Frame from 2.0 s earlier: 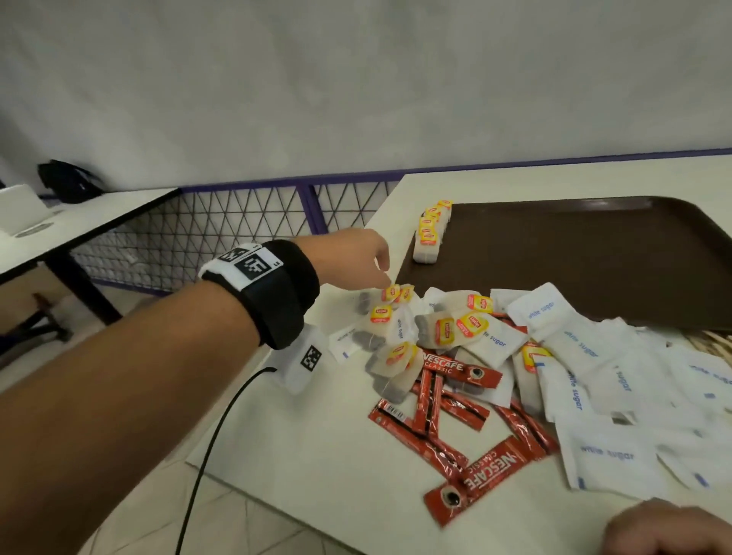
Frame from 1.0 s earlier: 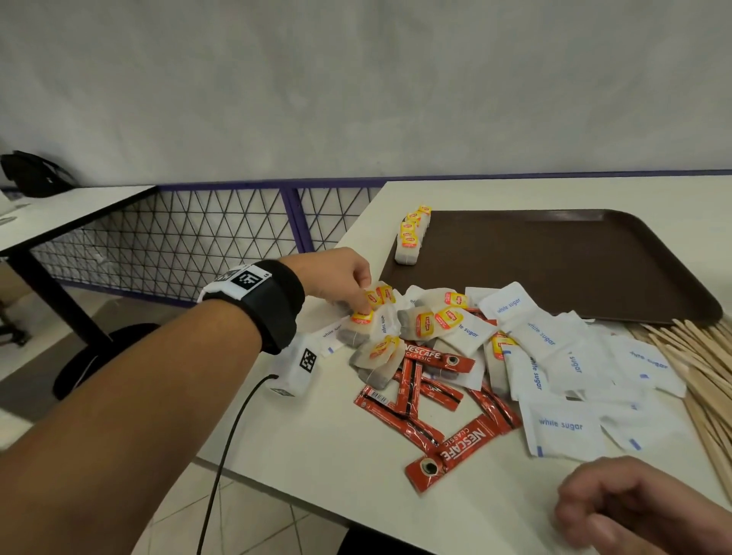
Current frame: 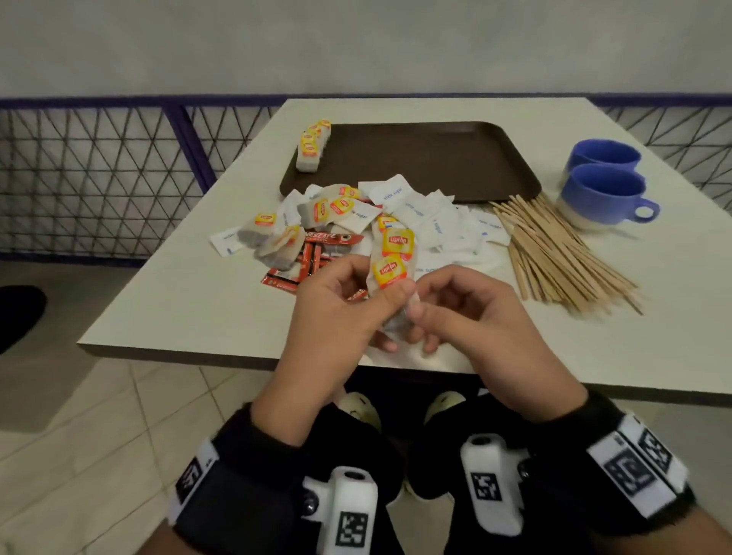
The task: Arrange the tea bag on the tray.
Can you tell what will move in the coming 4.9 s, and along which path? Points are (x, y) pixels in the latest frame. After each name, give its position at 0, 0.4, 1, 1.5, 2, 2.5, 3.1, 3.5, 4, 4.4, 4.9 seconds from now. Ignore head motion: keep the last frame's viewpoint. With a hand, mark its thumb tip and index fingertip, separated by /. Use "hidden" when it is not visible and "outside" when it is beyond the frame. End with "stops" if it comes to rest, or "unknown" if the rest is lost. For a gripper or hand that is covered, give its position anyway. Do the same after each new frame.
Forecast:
pair of yellow-tagged tea bags: (392, 272) (399, 274) (400, 284) (405, 295) (406, 288) (410, 305) (317, 205) hidden hidden hidden hidden
left hand: (407, 286)/(398, 279) (396, 279)/(401, 279) (393, 281)/(402, 278) (399, 302)/(407, 271) (406, 288)/(414, 281) (403, 283)/(412, 283) (331, 193)/(328, 195) unknown
right hand: (407, 309)/(411, 304) (412, 308)/(419, 303) (411, 314)/(415, 271) (409, 307)/(419, 298) (421, 295)/(416, 304) (413, 298)/(418, 318) (403, 308)/(411, 302) unknown

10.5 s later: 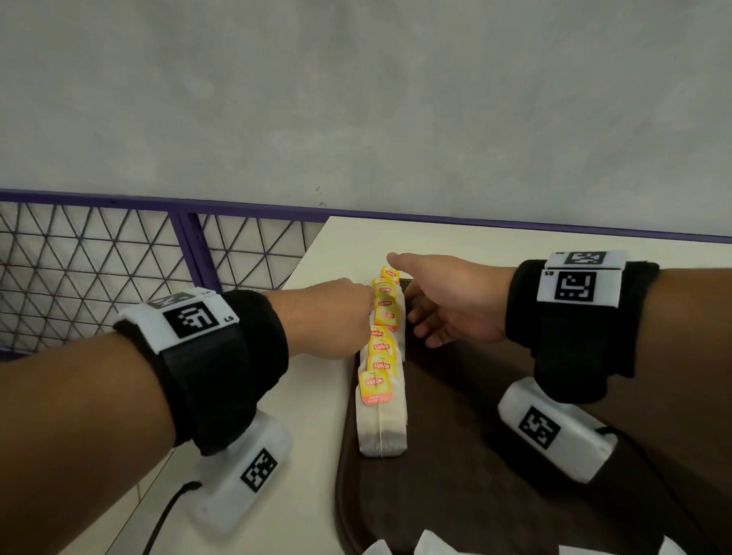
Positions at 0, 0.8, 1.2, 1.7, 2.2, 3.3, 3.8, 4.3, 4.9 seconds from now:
pair of yellow-tagged tea bags: (381, 414) (381, 414) (381, 414) (381, 415) (378, 410) (378, 386) stops
left hand: (366, 325)/(371, 312) (347, 334)/(358, 339) (354, 330)/(379, 326) (380, 321)/(372, 325) (360, 305)/(358, 300) unknown
right hand: (388, 251)/(399, 290) (378, 291)/(393, 326) (392, 362)/(401, 344) (375, 423)/(398, 398) (379, 459)/(409, 419) outside unknown

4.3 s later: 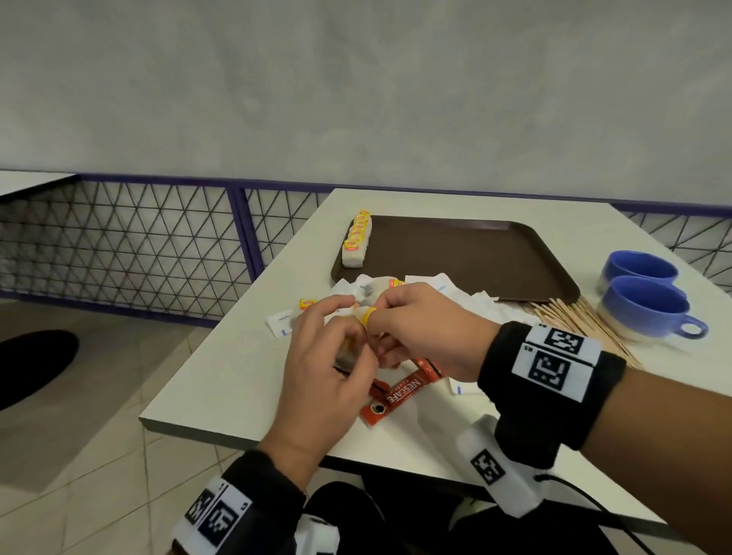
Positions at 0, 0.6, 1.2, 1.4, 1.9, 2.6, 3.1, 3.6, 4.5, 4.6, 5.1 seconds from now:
yellow-tagged tea bag: (366, 319) (354, 336) (365, 319) (362, 319) (376, 288) (349, 262) (347, 265) (347, 267) (339, 326) (354, 341) (391, 396)
left hand: (363, 347)/(364, 347) (371, 353)/(375, 346) (362, 333)/(357, 306) (365, 338)/(368, 326) (337, 339)/(335, 322) (312, 345)/(313, 333) (314, 344)/(313, 332) (313, 343)/(312, 333) (330, 309)/(337, 320) (357, 331)/(359, 344) (387, 384)/(397, 386)
right hand: (372, 332)/(371, 331) (370, 346)/(366, 341) (373, 330)/(368, 320) (368, 320)/(365, 314) (370, 276)/(379, 281) (349, 256)/(349, 255) (351, 263)/(356, 254) (346, 280)/(351, 274) (342, 346)/(329, 307) (359, 365)/(342, 315) (399, 396)/(402, 388)

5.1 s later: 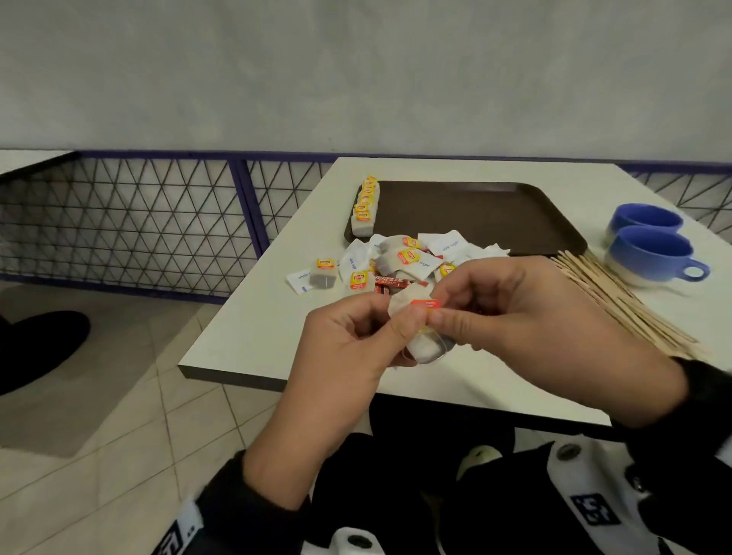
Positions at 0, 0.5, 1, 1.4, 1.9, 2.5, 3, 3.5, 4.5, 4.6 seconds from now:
yellow-tagged tea bag: (421, 324) (432, 328) (393, 294) (447, 349) (452, 356) (454, 336) (462, 329) (471, 332) (389, 224) (378, 219)
left hand: (417, 311)/(424, 317) (416, 300)/(429, 307) (369, 271)/(400, 282) (463, 315)/(473, 337) (434, 343)/(470, 338) (450, 339)/(446, 309) (461, 338)/(463, 318) (459, 340)/(468, 333) (339, 258)/(336, 248) (336, 258)/(332, 250)
right hand: (428, 323)/(430, 317) (454, 295)/(453, 301) (458, 347)/(451, 337) (482, 296)/(459, 276) (476, 337)/(452, 293) (477, 344)/(460, 323) (481, 328)/(485, 319) (477, 330)/(482, 302) (394, 216)/(391, 209) (380, 214)/(375, 208)

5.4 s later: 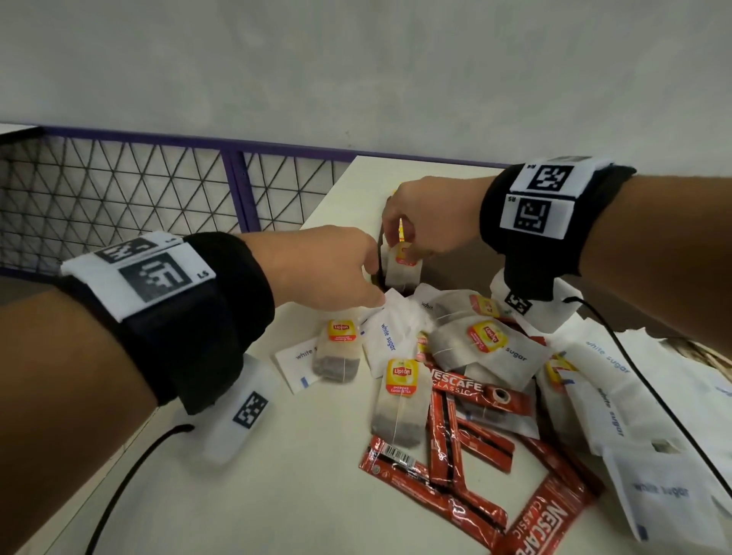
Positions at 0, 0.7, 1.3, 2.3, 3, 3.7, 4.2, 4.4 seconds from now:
yellow-tagged tea bag: (339, 350) (339, 350) (339, 350) (339, 350) (345, 357) (375, 308) hidden hidden
yellow-tagged tea bag: (468, 341) (468, 341) (468, 341) (468, 341) (456, 343) (465, 334) (483, 360) (502, 391)
left hand: (392, 289)/(380, 266) (385, 283)/(393, 264) (382, 278)/(405, 265) (377, 284)/(394, 267) (365, 360)/(343, 330) (396, 275)/(399, 235) (432, 300)/(466, 232) (456, 308)/(481, 230)
right hand: (398, 253)/(391, 244) (418, 269)/(421, 260) (411, 251)/(407, 244) (415, 248)/(421, 249) (470, 345)/(488, 331) (461, 332)/(456, 302) (474, 347)/(441, 212) (483, 370)/(445, 210)

